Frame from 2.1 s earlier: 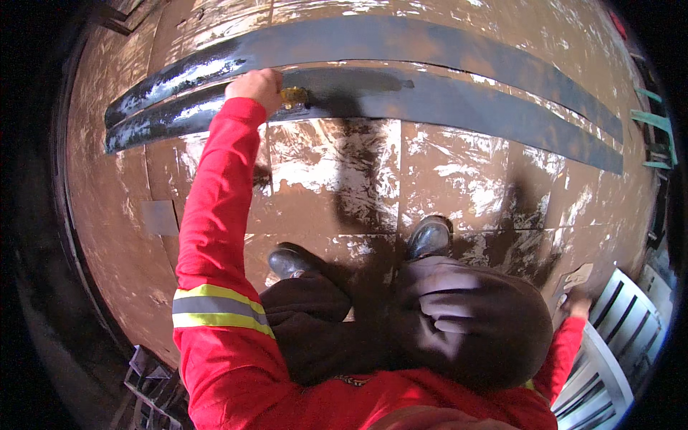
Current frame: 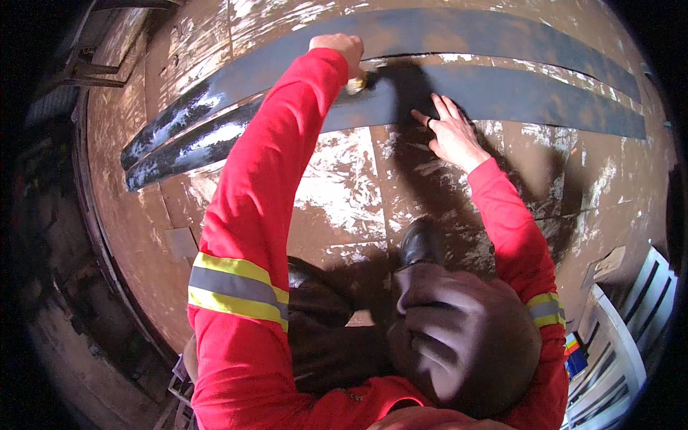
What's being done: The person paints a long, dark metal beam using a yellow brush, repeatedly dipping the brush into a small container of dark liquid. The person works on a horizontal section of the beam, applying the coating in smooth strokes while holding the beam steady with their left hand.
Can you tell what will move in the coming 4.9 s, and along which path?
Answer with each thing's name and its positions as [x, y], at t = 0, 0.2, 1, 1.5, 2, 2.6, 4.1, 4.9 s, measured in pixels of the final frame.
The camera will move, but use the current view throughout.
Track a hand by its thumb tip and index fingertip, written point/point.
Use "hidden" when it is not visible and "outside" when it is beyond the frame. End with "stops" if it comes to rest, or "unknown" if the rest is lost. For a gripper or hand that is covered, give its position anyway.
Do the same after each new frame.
yellow paintbrush: [356, 82] [339, 74] [204, 223] [217, 213] [205, 216] [204, 212] [209, 232] [217, 229]
left hand: [354, 70]/[347, 63] [328, 68]/[326, 65] [190, 226]/[193, 223] [204, 212]/[206, 208] [194, 219]/[195, 215] [194, 216]/[195, 211] [209, 253]/[204, 252] [216, 250]/[218, 244]
right hand: [435, 144]/[417, 113] [437, 144]/[420, 113] [459, 135]/[424, 106] [467, 137]/[428, 104] [467, 137]/[430, 104] [243, 206]/[225, 186] [252, 208]/[239, 185] [254, 207]/[240, 185]

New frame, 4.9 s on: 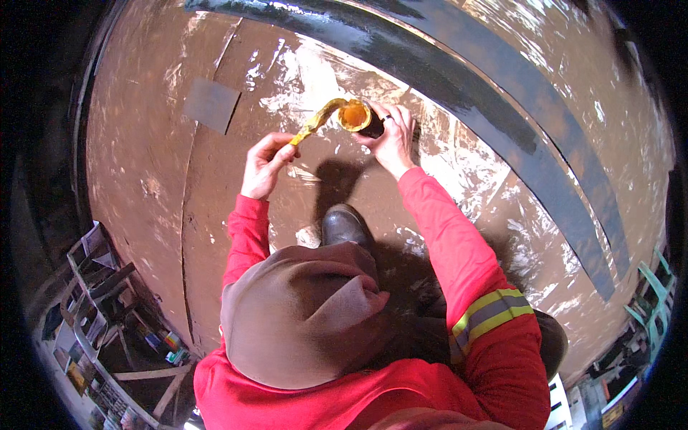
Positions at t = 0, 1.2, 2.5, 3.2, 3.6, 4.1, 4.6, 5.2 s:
yellow paintbrush: [312, 125] [315, 122] [515, 152] [520, 152] [449, 87] [463, 112] [502, 141] [515, 150]
left hand: [290, 147]/[294, 142] [302, 148]/[306, 146] [510, 144]/[499, 131] [516, 147]/[508, 135] [457, 91]/[445, 65] [466, 112]/[453, 95] [501, 140]/[491, 120] [514, 149]/[504, 135]
right hand: [359, 134]/[372, 104] [539, 213]/[538, 192] [528, 208]/[526, 179] [524, 208]/[524, 181] [529, 211]/[526, 183] stops

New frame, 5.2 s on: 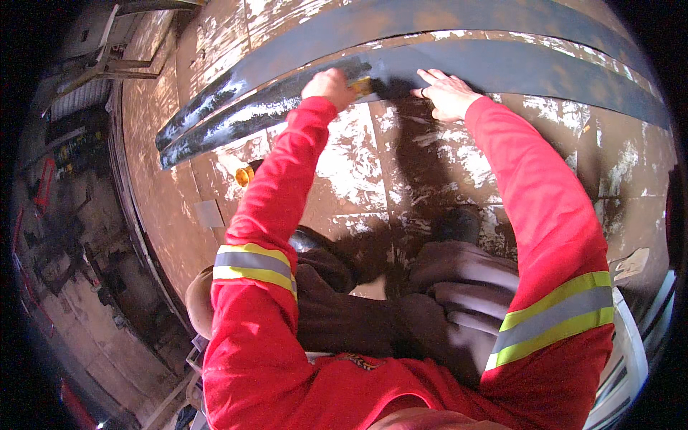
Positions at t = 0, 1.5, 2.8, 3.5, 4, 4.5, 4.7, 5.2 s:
yellow paintbrush: [359, 86] [329, 86] [287, 82] [271, 109] [338, 97] [356, 76] [349, 72] [305, 67]
left hand: [352, 89]/[338, 88] [341, 85]/[310, 79] [283, 77]/[276, 73] [274, 108]/[257, 105] [333, 103]/[323, 99] [349, 77]/[336, 72] [344, 67]/[335, 62] [298, 71]/[291, 68]
right hand: [440, 108]/[416, 91] [465, 101]/[443, 85] [461, 103]/[441, 84] [465, 101]/[445, 82] [463, 102]/[442, 83] [469, 100]/[445, 83] [467, 99]/[447, 83] [470, 106]/[443, 86]

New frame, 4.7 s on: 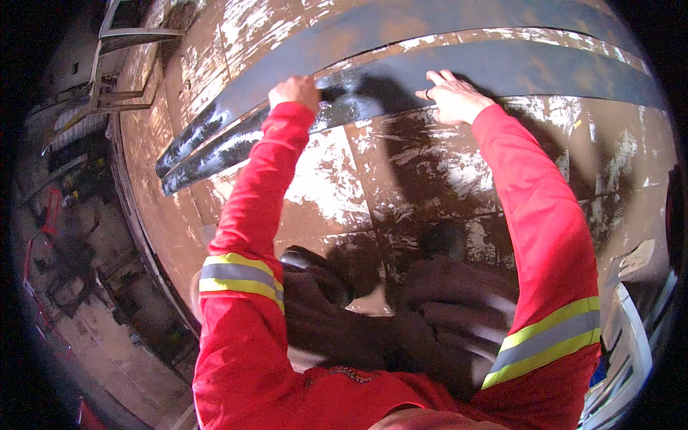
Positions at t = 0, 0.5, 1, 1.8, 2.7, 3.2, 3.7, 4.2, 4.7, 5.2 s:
yellow paintbrush: [323, 95] [278, 96] [203, 231] [239, 202] [307, 207] [308, 212] [318, 203] [324, 208] [292, 145] [376, 82]
small can of coating: [234, 224] [234, 224] [234, 224] [206, 214] [316, 187] [323, 185] [328, 179] stops
left hand: [317, 91]/[308, 87] [272, 101]/[266, 99] [195, 241]/[193, 239] [235, 208]/[232, 206] [305, 224]/[296, 221] [312, 233]/[311, 229] [330, 221]/[328, 216] [329, 228]/[327, 224] [302, 177]/[292, 167] [363, 90]/[355, 89]
right hand: [445, 108]/[424, 93] [448, 115]/[421, 96] [347, 151]/[332, 136] [264, 203]/[247, 186] [346, 186]/[333, 157] [345, 187]/[332, 159] [366, 177]/[348, 146] [475, 77]/[454, 59] [519, 97]/[490, 77] [510, 108]/[480, 86]

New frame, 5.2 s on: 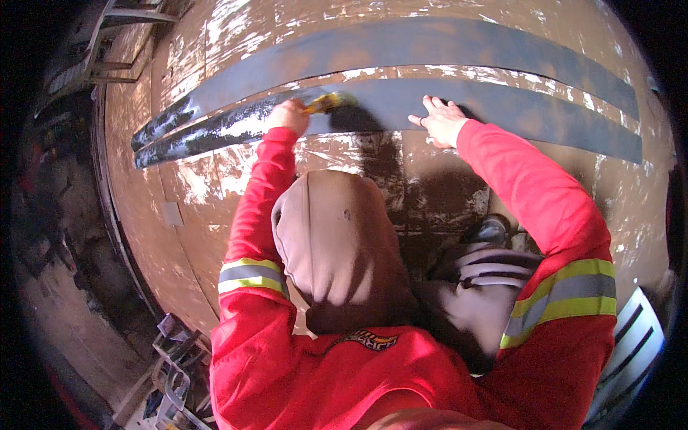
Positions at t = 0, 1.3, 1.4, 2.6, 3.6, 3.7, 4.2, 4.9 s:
yellow paintbrush: [318, 104] [273, 123] [272, 124] [314, 124] [354, 89] [362, 89] [351, 89] [297, 144]
left hand: [305, 111]/[299, 109] [293, 119]/[265, 104] [288, 121]/[260, 105] [303, 129]/[294, 125] [347, 92]/[337, 89] [353, 92]/[340, 90] [344, 95]/[333, 92] [285, 154]/[278, 156]
right hand: [437, 140]/[412, 117] [436, 141]/[412, 116] [436, 142]/[412, 116] [438, 139]/[413, 117] [439, 141]/[421, 122] [440, 140]/[415, 121] [417, 128]/[419, 120] [420, 133]/[412, 120]

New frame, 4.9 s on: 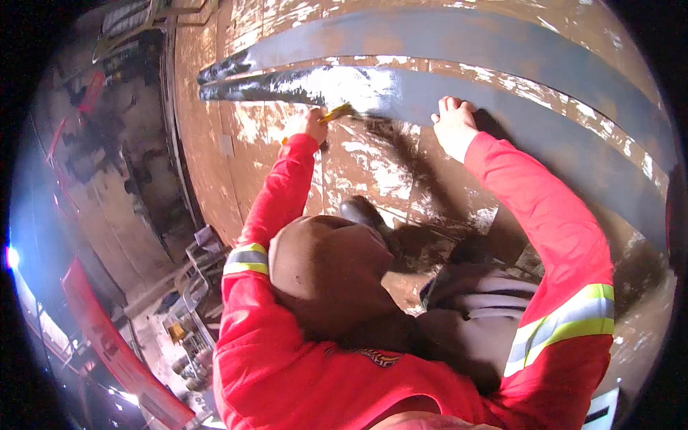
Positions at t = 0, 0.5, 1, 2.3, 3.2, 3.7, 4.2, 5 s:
yellow paintbrush: [335, 113] [379, 115] [344, 100] [270, 146] [303, 135] [295, 142] [297, 144] [282, 161]
left hand: [323, 121]/[317, 120] [371, 124]/[366, 120] [338, 109]/[333, 107] [261, 152]/[258, 149] [297, 136]/[293, 136] [289, 146]/[283, 143] [288, 145]/[287, 144] [277, 175]/[273, 172]
right hand: [448, 132]/[446, 117] [457, 132]/[455, 116] [470, 141]/[450, 112] [475, 135]/[455, 114] [479, 143]/[457, 111] [464, 139]/[451, 111] [322, 150]/[314, 129] [323, 152]/[316, 131]

